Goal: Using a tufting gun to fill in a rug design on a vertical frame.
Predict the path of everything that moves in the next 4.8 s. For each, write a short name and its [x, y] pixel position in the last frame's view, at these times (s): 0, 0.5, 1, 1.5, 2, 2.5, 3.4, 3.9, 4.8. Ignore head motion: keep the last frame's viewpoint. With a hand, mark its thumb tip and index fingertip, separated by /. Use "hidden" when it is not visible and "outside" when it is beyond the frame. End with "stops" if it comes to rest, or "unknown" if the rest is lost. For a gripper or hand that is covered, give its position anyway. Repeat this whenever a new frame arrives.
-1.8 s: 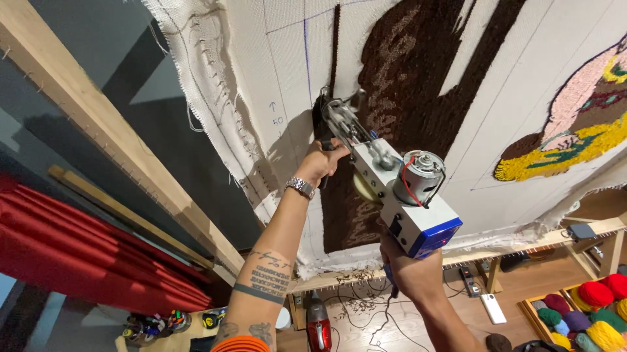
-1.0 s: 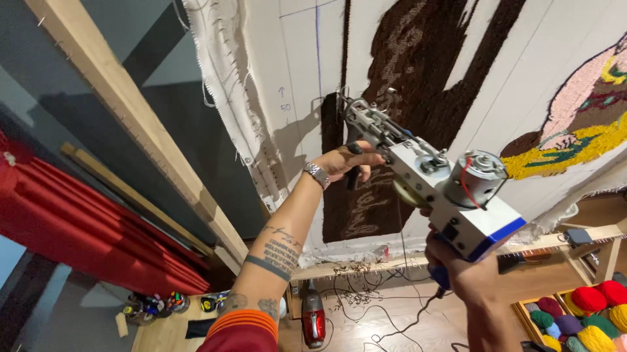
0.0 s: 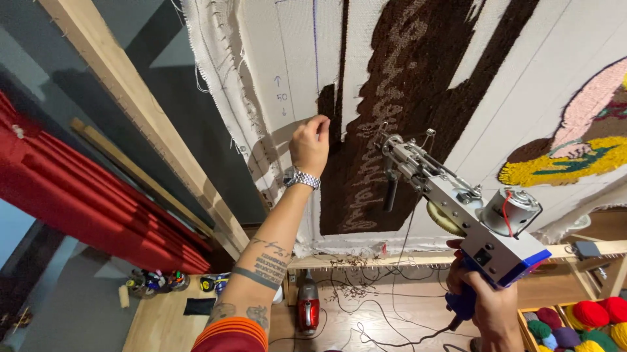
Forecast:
silver and blue tufting gun: [468, 217] [468, 202] [493, 203] [506, 214] [511, 221] [492, 213] [457, 208] [452, 198] [411, 185]
left hand: [326, 123]/[326, 121] [339, 136]/[327, 120] [370, 151]/[363, 123] [350, 112]/[342, 108] [338, 121]/[339, 118] [379, 181]/[376, 174] [389, 202]/[394, 208] [388, 197]/[390, 189] [365, 172]/[366, 171]
right hand: [459, 271]/[451, 246] [471, 263]/[458, 234] [494, 262]/[480, 234] [505, 271]/[490, 242] [509, 280]/[494, 254] [498, 275]/[479, 245] [480, 261]/[454, 242] [462, 254]/[441, 234] [404, 236]/[395, 221]

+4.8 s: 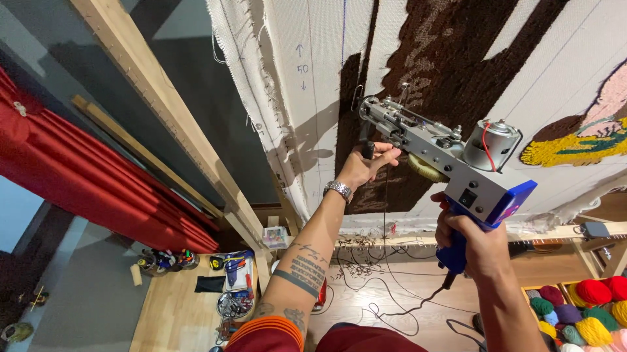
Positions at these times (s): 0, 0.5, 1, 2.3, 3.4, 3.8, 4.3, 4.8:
silver and blue tufting gun: [451, 164] [435, 160] [440, 152] [396, 169] [399, 163] [400, 162] [395, 161] [403, 158]
left hand: [398, 151]/[396, 150] [394, 147]/[386, 145] [385, 142]/[384, 136] [351, 126]/[338, 136] [339, 120]/[325, 116] [337, 120]/[324, 115] [340, 119]/[327, 116] [344, 121]/[332, 130]
right hand: [446, 219]/[435, 203] [426, 214]/[423, 207] [424, 193]/[418, 188] [382, 207]/[388, 208] [382, 205]/[384, 192] [381, 205]/[384, 194] [387, 212]/[394, 197] [402, 208]/[412, 188]

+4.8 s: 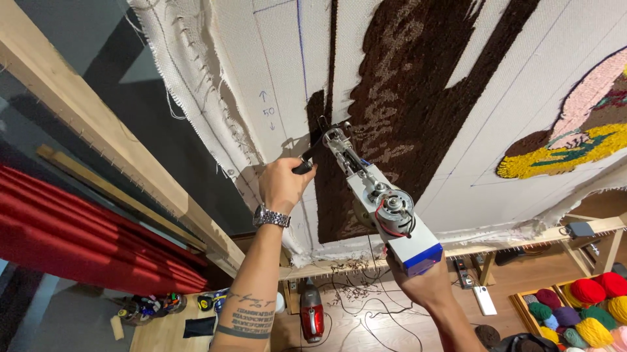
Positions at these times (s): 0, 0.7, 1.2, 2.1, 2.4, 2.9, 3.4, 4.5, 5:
silver and blue tufting gun: [382, 202] [386, 196] [385, 193] [384, 198] [382, 195] [385, 194] stops
left hand: [317, 168]/[305, 178] [316, 162]/[305, 168] [315, 161]/[300, 155] [313, 157]/[299, 150] [314, 158]/[300, 151] [313, 154]/[298, 148] [313, 151]/[299, 144] stops
right hand: [386, 257]/[395, 233] [390, 255]/[397, 236] [383, 254]/[391, 238] [370, 253]/[375, 243] [372, 307]/[373, 296] [378, 307]/[382, 297] [383, 245]/[389, 231] [379, 249]/[385, 247] [378, 249]/[385, 250]

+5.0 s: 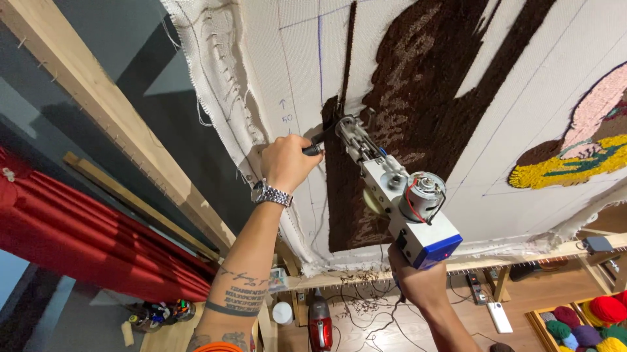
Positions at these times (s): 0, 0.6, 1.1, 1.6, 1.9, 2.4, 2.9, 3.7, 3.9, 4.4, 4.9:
silver and blue tufting gun: [398, 193] [398, 191] [401, 188] [404, 183] [402, 181] [422, 178] [474, 222] [492, 229] [477, 222] [461, 211] [468, 214]
left hand: [325, 154]/[311, 151] [323, 149]/[311, 145] [323, 144]/[308, 135] [322, 139]/[310, 135] [320, 135]/[308, 129] [341, 150]/[330, 159] [411, 201]/[419, 195] [406, 215]/[412, 221] [398, 212]/[403, 216] [392, 205]/[396, 206] [393, 206]/[397, 207]
right hand: [391, 250]/[397, 252] [389, 247]/[397, 248] [389, 243]/[397, 247] [390, 240]/[399, 240] [390, 238]/[398, 247] [412, 240]/[423, 248] [488, 294]/[505, 282] [496, 301]/[484, 257] [479, 293]/[475, 255] [462, 279]/[453, 245] [470, 282]/[459, 247]

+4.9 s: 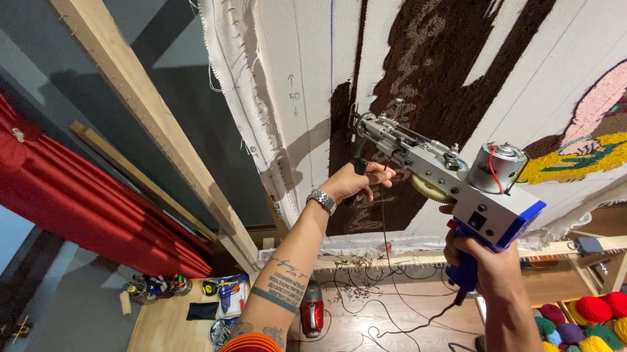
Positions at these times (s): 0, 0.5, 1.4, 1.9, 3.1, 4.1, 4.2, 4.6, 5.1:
silver and blue tufting gun: [458, 183] [442, 174] [399, 173] [399, 168] [403, 160] [408, 150] [412, 151] [464, 172] [482, 192]
left hand: [388, 175]/[392, 178] [381, 163]/[383, 169] [353, 136]/[340, 156] [350, 132]/[336, 152] [351, 120]/[337, 141] [353, 111]/[334, 137] [358, 116]/[339, 137] [406, 154]/[398, 159] [419, 174]/[418, 178]
right hand: [453, 242]/[446, 212] [436, 228]/[432, 201] [383, 216]/[388, 227] [383, 213]/[387, 215] [385, 205]/[391, 216] [394, 203]/[398, 202] [398, 204]/[403, 206] [456, 232]/[456, 206] [471, 253]/[469, 222]

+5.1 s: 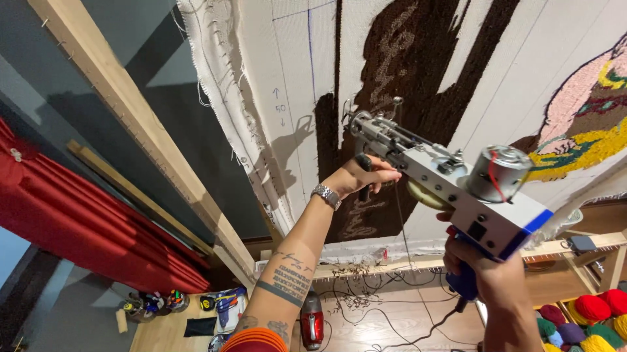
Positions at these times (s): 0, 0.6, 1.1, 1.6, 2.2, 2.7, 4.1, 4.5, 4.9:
silver and blue tufting gun: [455, 188] [420, 174] [405, 164] [403, 164] [388, 168] [386, 166] [395, 155] [400, 149] [426, 155]
left hand: [398, 175]/[399, 179] [378, 173]/[379, 174] [370, 164]/[367, 163] [358, 151]/[356, 159] [350, 153]/[328, 147] [349, 148]/[333, 149] [355, 134]/[345, 143] [355, 129]/[336, 133] [374, 138]/[368, 140]
right hand: [446, 244]/[444, 216] [412, 226]/[410, 212] [401, 220]/[402, 216] [387, 210]/[384, 203] [376, 214]/[382, 218] [375, 212]/[372, 202] [380, 201]/[379, 193] [385, 198]/[385, 194] [421, 209]/[427, 196]

